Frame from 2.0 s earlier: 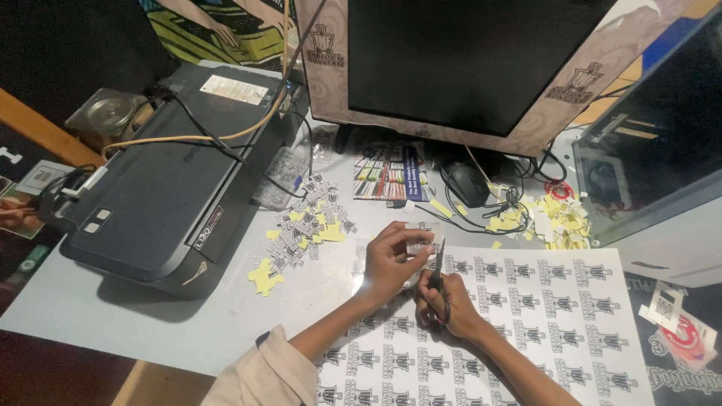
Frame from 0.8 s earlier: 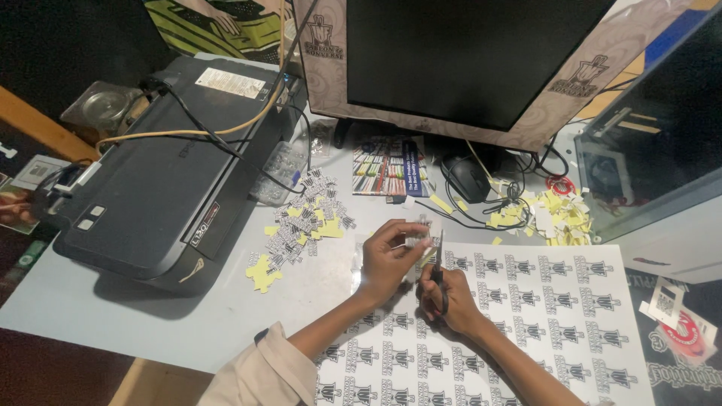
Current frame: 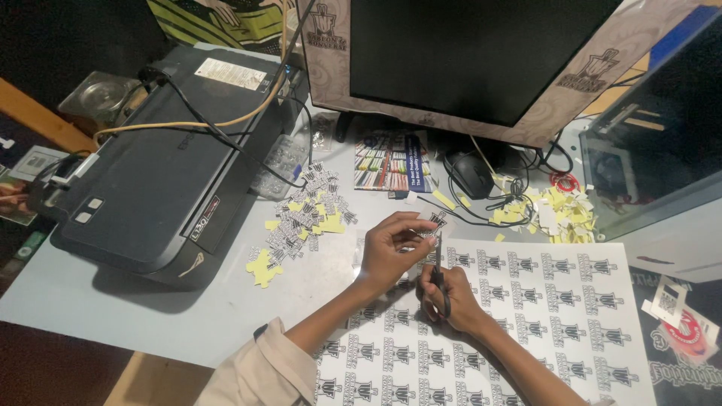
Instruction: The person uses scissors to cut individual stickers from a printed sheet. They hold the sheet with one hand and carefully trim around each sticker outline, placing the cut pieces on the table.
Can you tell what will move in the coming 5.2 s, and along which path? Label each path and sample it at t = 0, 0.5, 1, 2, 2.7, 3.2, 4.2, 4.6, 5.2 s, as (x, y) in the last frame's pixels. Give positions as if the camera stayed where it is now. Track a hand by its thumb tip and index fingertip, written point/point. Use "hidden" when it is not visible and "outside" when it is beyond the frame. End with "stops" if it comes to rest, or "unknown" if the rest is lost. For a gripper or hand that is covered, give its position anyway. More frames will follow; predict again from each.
left hand: (434, 242)/(431, 224) (435, 245)/(434, 226) (433, 246)/(435, 225) (431, 244)/(430, 234) (435, 252)/(431, 239) (424, 237)/(423, 231) (437, 247)/(433, 231) (436, 246)/(433, 231) (430, 247)/(434, 224)

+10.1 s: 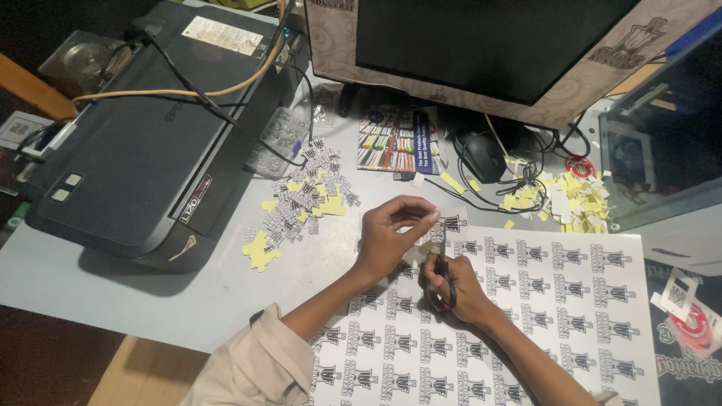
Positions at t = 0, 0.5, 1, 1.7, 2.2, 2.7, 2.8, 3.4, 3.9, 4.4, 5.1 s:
left hand: (436, 221)/(433, 209) (440, 229)/(439, 220) (439, 236)/(429, 216) (440, 238)/(432, 207) (442, 239)/(432, 210) (436, 226)/(426, 207) (437, 227)/(425, 208) (438, 230)/(424, 211) (439, 232)/(424, 215) (439, 235)/(425, 220) (442, 239)/(427, 222)
right hand: (428, 276)/(428, 287) (441, 277)/(430, 292) (444, 273)/(434, 287) (447, 275)/(438, 288) (438, 272)/(437, 286) (430, 279)/(432, 290) (437, 284)/(432, 292) (432, 283)/(433, 291) (437, 282)/(436, 290) (435, 282)/(437, 292) (434, 275)/(437, 293)

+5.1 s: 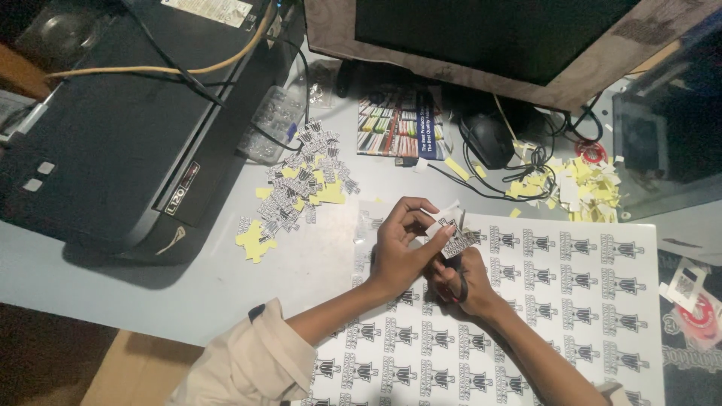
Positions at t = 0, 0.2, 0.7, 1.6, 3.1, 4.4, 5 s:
black-handled scissors: (453, 261) (452, 257) (451, 259) (454, 260) (494, 239) (450, 275) (453, 273)
left hand: (448, 232)/(432, 212) (442, 223)/(419, 199) (446, 226)/(419, 198) (449, 231)/(422, 204) (454, 237)/(447, 227) stops
right hand: (438, 269)/(441, 286) (438, 268)/(440, 278) (438, 272)/(440, 281) (434, 268)/(439, 298) (464, 238)/(452, 229) (445, 303)/(434, 298) (446, 297)/(441, 294)

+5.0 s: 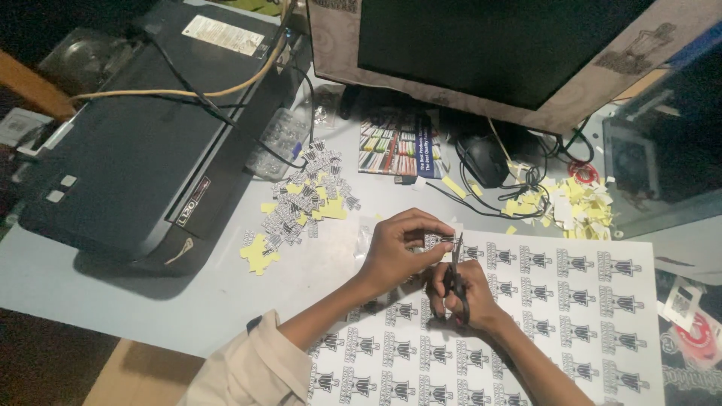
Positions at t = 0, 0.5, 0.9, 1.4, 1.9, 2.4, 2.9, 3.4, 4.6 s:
black-handled scissors: (452, 277) (451, 274) (450, 273) (455, 273) (453, 275) (460, 276) (460, 276) (457, 273) (493, 253)
small printed logo sticker: (441, 240) (439, 239) (438, 238) (446, 247) (438, 240) (446, 254) (452, 255) (452, 252) (448, 243)
left hand: (449, 245)/(451, 234) (449, 247)/(448, 228) (447, 245)/(447, 226) (443, 246)/(433, 218) (445, 246)/(437, 222) (451, 248)/(450, 246) (453, 250)/(451, 246) (448, 244)/(445, 241) (444, 249)/(445, 233)
right hand: (445, 299)/(441, 298) (432, 301)/(435, 297) (430, 299)/(436, 297) (441, 297)/(439, 301) (449, 301)/(438, 303) (463, 294)/(443, 306) (469, 293)/(443, 302) (455, 289)/(445, 297) (461, 247)/(456, 251)

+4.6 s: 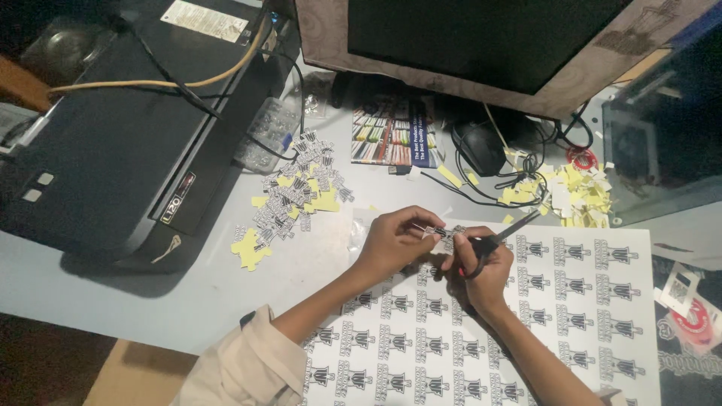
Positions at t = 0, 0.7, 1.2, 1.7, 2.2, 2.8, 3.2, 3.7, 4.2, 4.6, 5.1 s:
black-handled scissors: (487, 244) (449, 259) (443, 267) (444, 267) (446, 264) stops
small printed logo sticker: (442, 233) (438, 215) (440, 215) (441, 219) (441, 220) (439, 221) (442, 220) (440, 217) (432, 228) (427, 232) (429, 233)
left hand: (438, 240)/(439, 223) (434, 220)/(442, 206) (444, 230)/(444, 206) (441, 236)/(440, 210) (443, 239)/(441, 213) (440, 237)/(439, 213) (441, 239)/(441, 212) (442, 238)/(440, 206) (434, 223)/(433, 209) (437, 233)/(436, 215) (440, 238)/(439, 219)
right hand: (455, 238)/(451, 242) (428, 273)/(417, 265) (419, 283)/(417, 286) (421, 283)/(422, 287) (429, 286)/(421, 289) (431, 285)/(422, 289) (427, 283)/(425, 290) (428, 282)/(428, 287) (432, 278)/(428, 292) (440, 288)/(428, 301) (438, 281)/(431, 294)

